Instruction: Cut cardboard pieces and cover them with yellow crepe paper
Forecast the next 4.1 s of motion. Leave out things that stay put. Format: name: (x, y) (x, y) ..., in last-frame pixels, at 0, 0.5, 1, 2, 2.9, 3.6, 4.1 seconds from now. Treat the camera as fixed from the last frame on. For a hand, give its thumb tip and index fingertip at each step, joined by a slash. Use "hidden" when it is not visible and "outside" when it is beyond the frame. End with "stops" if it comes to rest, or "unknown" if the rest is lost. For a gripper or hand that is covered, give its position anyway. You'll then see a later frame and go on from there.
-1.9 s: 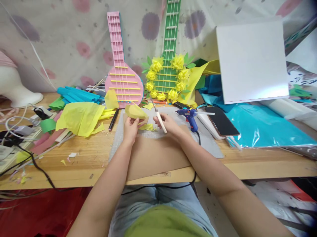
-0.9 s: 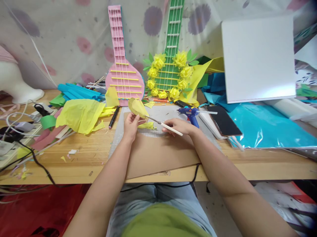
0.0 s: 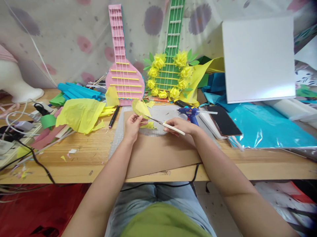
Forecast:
curved cardboard piece covered in yellow crepe paper: (140, 109) (140, 108) (141, 109) (146, 113) stops
left hand: (144, 115)/(141, 117) (145, 115)/(141, 117) (145, 115)/(142, 117) (151, 120)/(149, 121) (152, 122)/(151, 122) (153, 122)/(152, 123) (150, 119)/(146, 120)
right hand: (163, 131)/(170, 132) (163, 131)/(169, 131) (165, 130)/(169, 131) (167, 131)/(175, 132) (168, 132)/(177, 132) stops

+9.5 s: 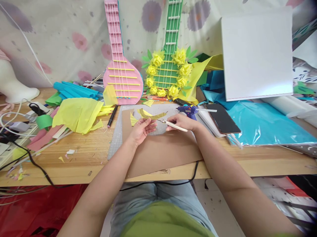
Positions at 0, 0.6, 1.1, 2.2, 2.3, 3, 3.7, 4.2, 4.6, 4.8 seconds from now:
white-handled scissors: (168, 123) (172, 123) (165, 110) (170, 121) stops
curved cardboard piece covered in yellow crepe paper: (149, 117) (147, 115) (142, 126) (142, 112) (143, 112) (145, 113) stops
left hand: (151, 118)/(151, 120) (148, 119)/(146, 119) (146, 122)/(142, 125) (140, 113)/(138, 117) (141, 114)/(140, 117) (144, 114)/(142, 119) stops
right hand: (166, 131)/(173, 128) (171, 130)/(177, 129) (159, 121)/(161, 116) (172, 126)/(174, 130) (171, 127)/(173, 130) (168, 127)/(175, 128) stops

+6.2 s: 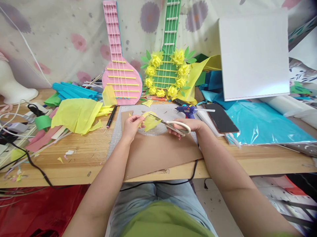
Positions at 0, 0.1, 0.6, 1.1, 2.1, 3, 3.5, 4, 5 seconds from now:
curved cardboard piece covered in yellow crepe paper: (148, 116) (146, 114) (142, 112) (142, 112) (144, 112) stops
left hand: (145, 117)/(143, 120) (143, 116)/(142, 119) (139, 113)/(139, 116) (139, 114)/(139, 114) (141, 114)/(141, 113) stops

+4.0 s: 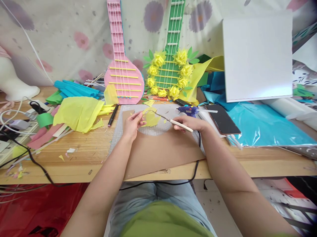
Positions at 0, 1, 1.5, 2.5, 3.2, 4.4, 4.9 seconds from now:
white-handled scissors: (173, 122) (172, 121) (173, 122) (173, 122) (174, 117) (170, 94) (167, 111)
left hand: (143, 113)/(143, 112) (145, 113)/(144, 112) (144, 113)/(144, 112) (144, 114)/(144, 113) (139, 115)/(139, 114) (148, 118)/(145, 117) (148, 116)/(146, 114)
right hand: (172, 130)/(178, 129) (172, 130)/(176, 129) (172, 130)/(177, 129) (172, 129)/(177, 129) (170, 125)/(175, 123) (162, 102)/(168, 101) (155, 117)/(162, 114)

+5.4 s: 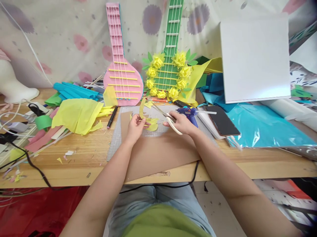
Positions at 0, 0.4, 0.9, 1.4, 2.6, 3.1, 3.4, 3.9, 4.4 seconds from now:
white-handled scissors: (167, 117) (165, 124) (162, 117) (160, 118) (160, 118) (160, 118) (160, 118) hidden hidden
curved cardboard piece covered in yellow crepe paper: (142, 109) (144, 111) (141, 109) (138, 109) (137, 110) stops
blue hot glue gun: (189, 113) (189, 113) (189, 113) (189, 114) (169, 111) (165, 116) stops
left hand: (147, 118)/(144, 119) (149, 121)/(144, 119) (145, 118)/(142, 119) (141, 117)/(139, 116) stops
right hand: (163, 124)/(171, 122) (165, 131)/(171, 127) (163, 120)/(164, 116) (187, 125)/(198, 132) (163, 114)/(165, 118) (160, 120)/(163, 124) stops

